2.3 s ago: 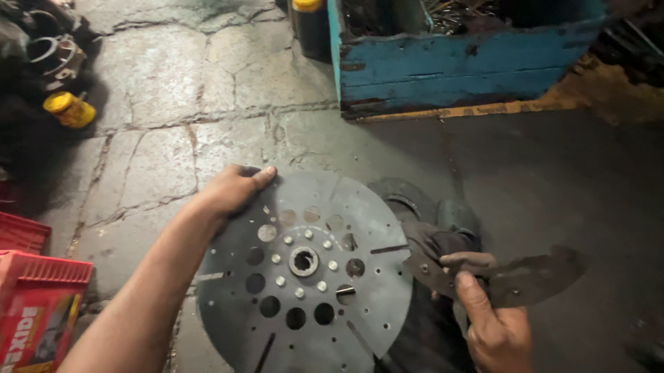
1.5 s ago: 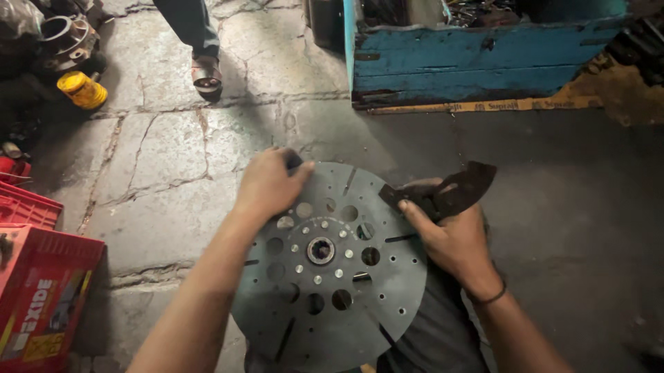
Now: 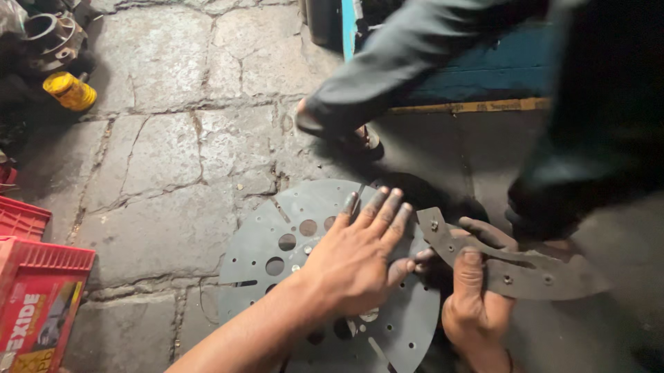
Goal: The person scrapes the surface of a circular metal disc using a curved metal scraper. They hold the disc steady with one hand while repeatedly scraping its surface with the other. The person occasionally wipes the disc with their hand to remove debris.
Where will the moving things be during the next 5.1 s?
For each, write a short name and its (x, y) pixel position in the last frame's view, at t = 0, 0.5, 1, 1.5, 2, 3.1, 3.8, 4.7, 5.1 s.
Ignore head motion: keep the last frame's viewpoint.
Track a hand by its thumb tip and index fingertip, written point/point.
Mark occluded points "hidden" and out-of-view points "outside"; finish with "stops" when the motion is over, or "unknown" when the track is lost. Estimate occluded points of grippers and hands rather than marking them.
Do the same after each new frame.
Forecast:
curved metal scraper: (510, 271) (489, 238) (502, 243) (514, 241) (505, 248) (483, 228) (454, 248) (469, 234) (462, 234)
left hand: (411, 263)/(401, 202) (408, 328)/(408, 261) (315, 180)/(297, 186) (305, 183)/(287, 189) (299, 176)/(287, 189) (291, 188)/(282, 195) stops
right hand: (463, 246)/(461, 224) (449, 227)/(449, 208) (463, 234)/(453, 218) (461, 241)/(461, 234) (448, 247)/(461, 233) (436, 226)/(444, 218) (417, 245)/(421, 234) (420, 248)/(424, 235) (421, 242)/(422, 231)

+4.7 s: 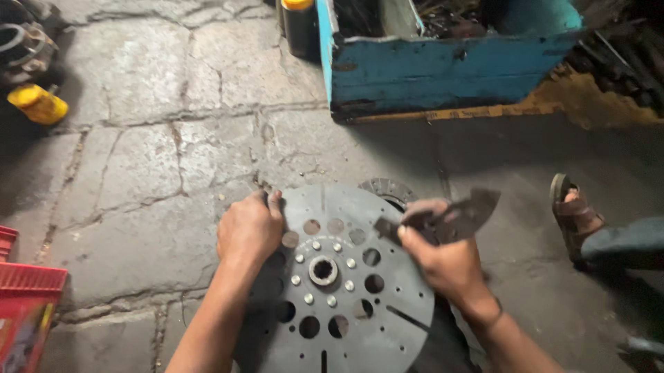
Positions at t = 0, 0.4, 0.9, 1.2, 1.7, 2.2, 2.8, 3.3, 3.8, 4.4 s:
curved metal scraper: (442, 222) (436, 222) (436, 217) (442, 219) (439, 223) (439, 230) (439, 230) (438, 227) (447, 227) (452, 245)
left hand: (275, 192)/(266, 204) (274, 191)/(265, 202) (320, 215)/(293, 184) (327, 221)/(301, 185) (327, 221)/(300, 186) (325, 220)/(298, 185) stops
right hand: (399, 238)/(402, 226) (400, 232)/(400, 222) (402, 231)/(399, 220) (402, 238)/(400, 228) (403, 241)/(399, 231) (400, 244)/(395, 233) (401, 240)/(398, 229) (402, 241)/(398, 230) (409, 244)/(406, 234) (413, 242)/(411, 232)

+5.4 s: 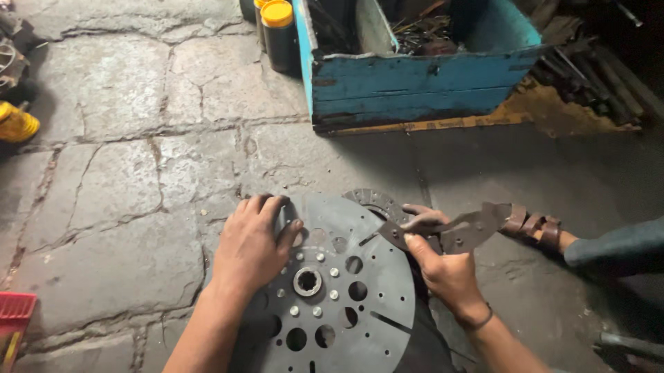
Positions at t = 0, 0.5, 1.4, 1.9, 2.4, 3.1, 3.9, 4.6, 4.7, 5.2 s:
perforated grey metal disc: (308, 285) (308, 285) (311, 289) (308, 290) (306, 293) (308, 293) (409, 370) outside outside outside
curved metal scraper: (448, 232) (444, 235) (444, 258) (447, 248) (443, 252) (440, 281) hidden hidden hidden (501, 339)
left hand: (299, 228)/(283, 202) (299, 227)/(282, 201) (299, 227)/(282, 199) (297, 227)/(281, 201) (298, 229)/(284, 204) (298, 228)/(281, 201) (389, 352)/(382, 319) outside/(492, 364) outside/(492, 364) (376, 329)/(358, 297)
right hand: (407, 253)/(406, 243) (404, 250)/(402, 242) (399, 256)/(398, 250) (402, 251)/(403, 243) (404, 256)/(405, 246) (403, 266)/(402, 255) (464, 354)/(466, 349) (478, 361)/(485, 359) (484, 364)/(491, 362) (461, 345)/(473, 334)

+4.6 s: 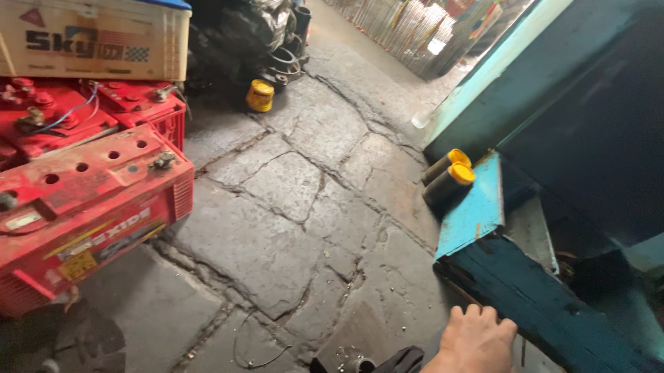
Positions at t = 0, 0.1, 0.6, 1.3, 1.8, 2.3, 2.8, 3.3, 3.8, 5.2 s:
perforated grey metal disc: (527, 363) (528, 366) (412, 343) (324, 322) (316, 297) (330, 288) stops
curved metal scraper: hidden hidden (512, 307) (415, 272) (438, 238) (457, 266) (448, 279) (457, 257) (457, 234) (457, 228)
left hand: (504, 358)/(502, 335) outside/(502, 333) (389, 296)/(372, 266) (301, 276)/(274, 251) (290, 254)/(265, 232) (307, 251)/(286, 227) (322, 223)/(301, 206) (352, 219)/(314, 205) (347, 217)/(315, 202) (344, 215)/(316, 202)
right hand: (488, 336)/(494, 335) (493, 339)/(501, 338) (472, 313)/(484, 304) (394, 276)/(393, 270) (404, 250)/(405, 242) (416, 267)/(420, 259) (415, 275)/(417, 262) (418, 257)/(421, 248) (424, 243)/(423, 232) (424, 239)/(424, 228)

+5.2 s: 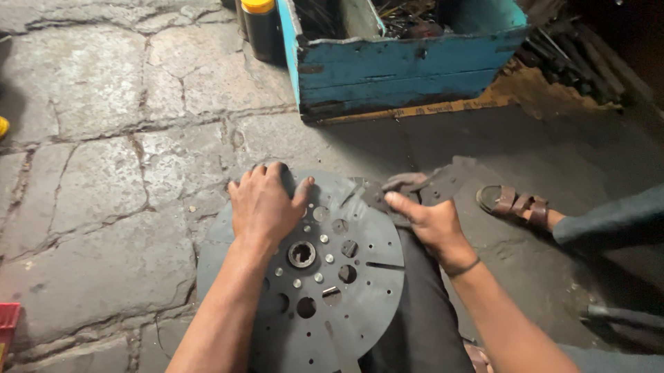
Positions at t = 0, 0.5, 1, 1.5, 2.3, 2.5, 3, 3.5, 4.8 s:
curved metal scraper: (425, 188) (421, 185) (420, 185) (421, 192) (405, 198) (406, 198) (408, 195) (414, 193) (425, 193)
right hand: (393, 201)/(394, 191) (392, 196)/(389, 192) (389, 192)/(389, 185) (384, 203)/(382, 196) (375, 209)/(376, 192) (370, 214)/(368, 204) (375, 210)/(375, 195) (386, 202)/(389, 182) (395, 194)/(395, 189)

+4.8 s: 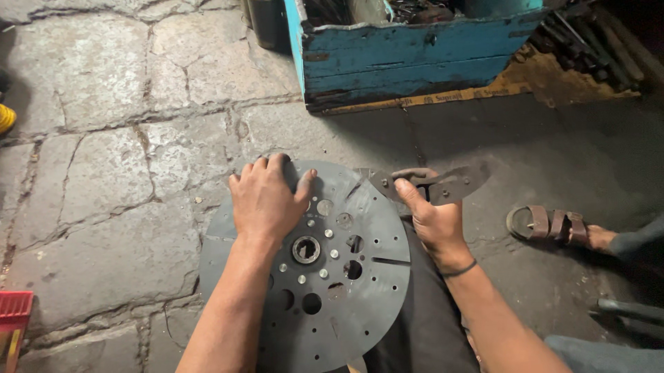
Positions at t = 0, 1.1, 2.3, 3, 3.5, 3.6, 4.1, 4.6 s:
curved metal scraper: (432, 185) (432, 198) (436, 204) (432, 197) (425, 201) (427, 188) (424, 186) (424, 195)
right hand: (400, 186)/(400, 181) (392, 199)/(390, 193) (395, 204)/(392, 199) (401, 193)/(401, 190) (385, 202)/(383, 196) (399, 187)/(398, 186) (390, 191)/(389, 188) (382, 197)/(385, 190)

